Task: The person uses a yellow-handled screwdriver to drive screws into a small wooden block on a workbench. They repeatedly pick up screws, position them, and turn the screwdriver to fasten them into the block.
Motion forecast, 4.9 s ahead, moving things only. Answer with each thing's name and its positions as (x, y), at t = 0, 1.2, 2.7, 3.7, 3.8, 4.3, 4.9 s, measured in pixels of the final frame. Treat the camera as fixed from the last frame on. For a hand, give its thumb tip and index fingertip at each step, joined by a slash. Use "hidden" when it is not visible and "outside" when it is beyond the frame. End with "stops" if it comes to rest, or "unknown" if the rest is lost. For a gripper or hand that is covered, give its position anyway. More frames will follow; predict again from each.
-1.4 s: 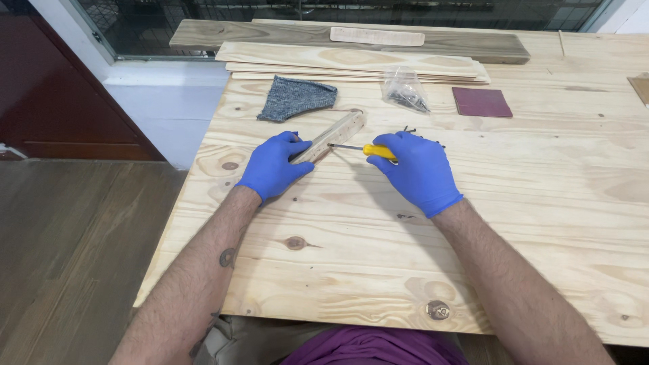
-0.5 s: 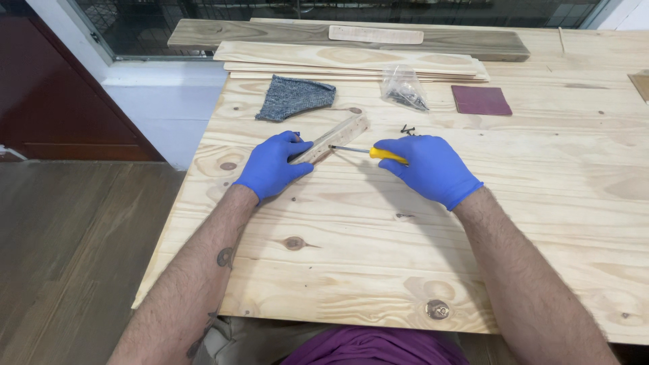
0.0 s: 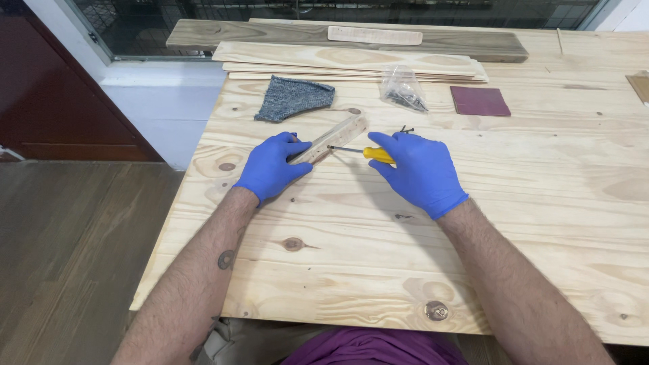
right hand: (375, 158)/(371, 136) (377, 159)/(372, 147) (381, 163)/(368, 144) (377, 162)/(380, 157) (384, 164)/(381, 151) (373, 160)/(375, 140) (388, 144)/(381, 168)

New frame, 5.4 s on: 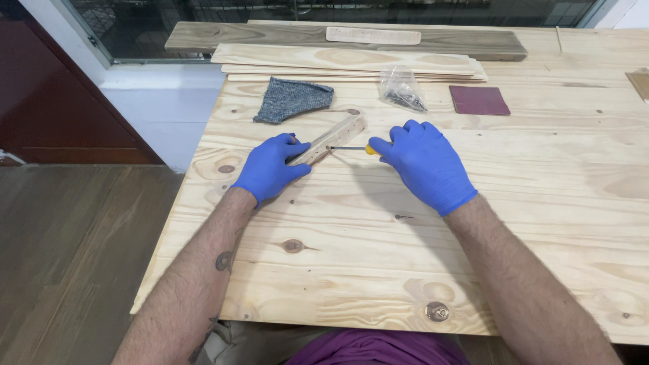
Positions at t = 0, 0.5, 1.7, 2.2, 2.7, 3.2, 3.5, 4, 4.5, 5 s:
right hand: (383, 152)/(373, 143) (391, 137)/(378, 145) (384, 155)/(366, 143) (385, 142)/(385, 164) (378, 158)/(379, 146) (369, 157)/(372, 144) (386, 159)/(379, 151) (384, 166)/(377, 154) (390, 146)/(391, 148) (378, 160)/(381, 154)

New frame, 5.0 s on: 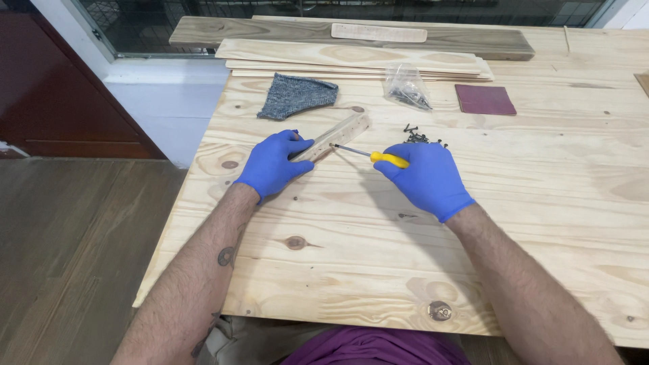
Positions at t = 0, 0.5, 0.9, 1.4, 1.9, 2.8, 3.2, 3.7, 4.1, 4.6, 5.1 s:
yellow-handled screwdriver: (376, 157) (376, 155) (381, 154) (376, 153) (380, 149) (382, 151) (379, 158) (378, 160) (393, 152) (381, 162) (379, 171)
small wooden block: (320, 147) (320, 146) (317, 148) (318, 148) (319, 146) (319, 146) (319, 146) (318, 146) (318, 146) (309, 141) (309, 141)
small black screw: (336, 146) (336, 147) (337, 146) (336, 145) (336, 145) (338, 146) (339, 148) (340, 149) (346, 137) (328, 152) hidden
left hand: (312, 164)/(310, 142) (315, 164)/(312, 142) (314, 164)/(312, 142) (314, 164)/(312, 142) (313, 164)/(311, 141) (314, 163)/(311, 142) (314, 164)/(312, 142) (315, 163)/(313, 141) (311, 160)/(310, 140) (325, 154)/(327, 148) (351, 167)/(353, 161)
right hand: (382, 160)/(385, 153) (389, 145)/(387, 137) (392, 141)/(401, 154) (377, 159)/(383, 144) (385, 154)/(389, 141) (388, 148)/(394, 133) (385, 155)/(387, 148) (384, 159)/(383, 148) (395, 160)/(389, 145) (380, 167)/(374, 156) (356, 174)/(356, 167)

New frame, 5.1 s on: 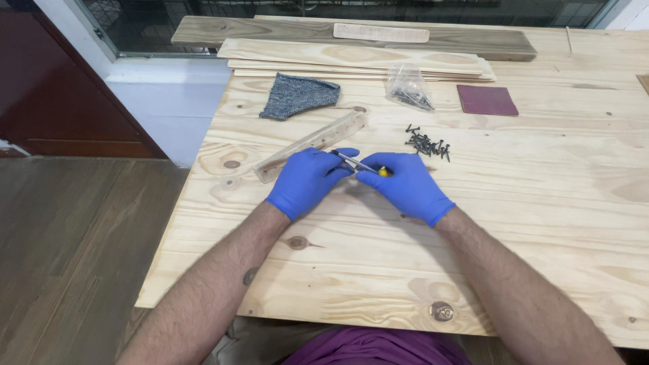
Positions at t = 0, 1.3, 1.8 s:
yellow-handled screwdriver: (381, 171) (375, 168) (430, 178)

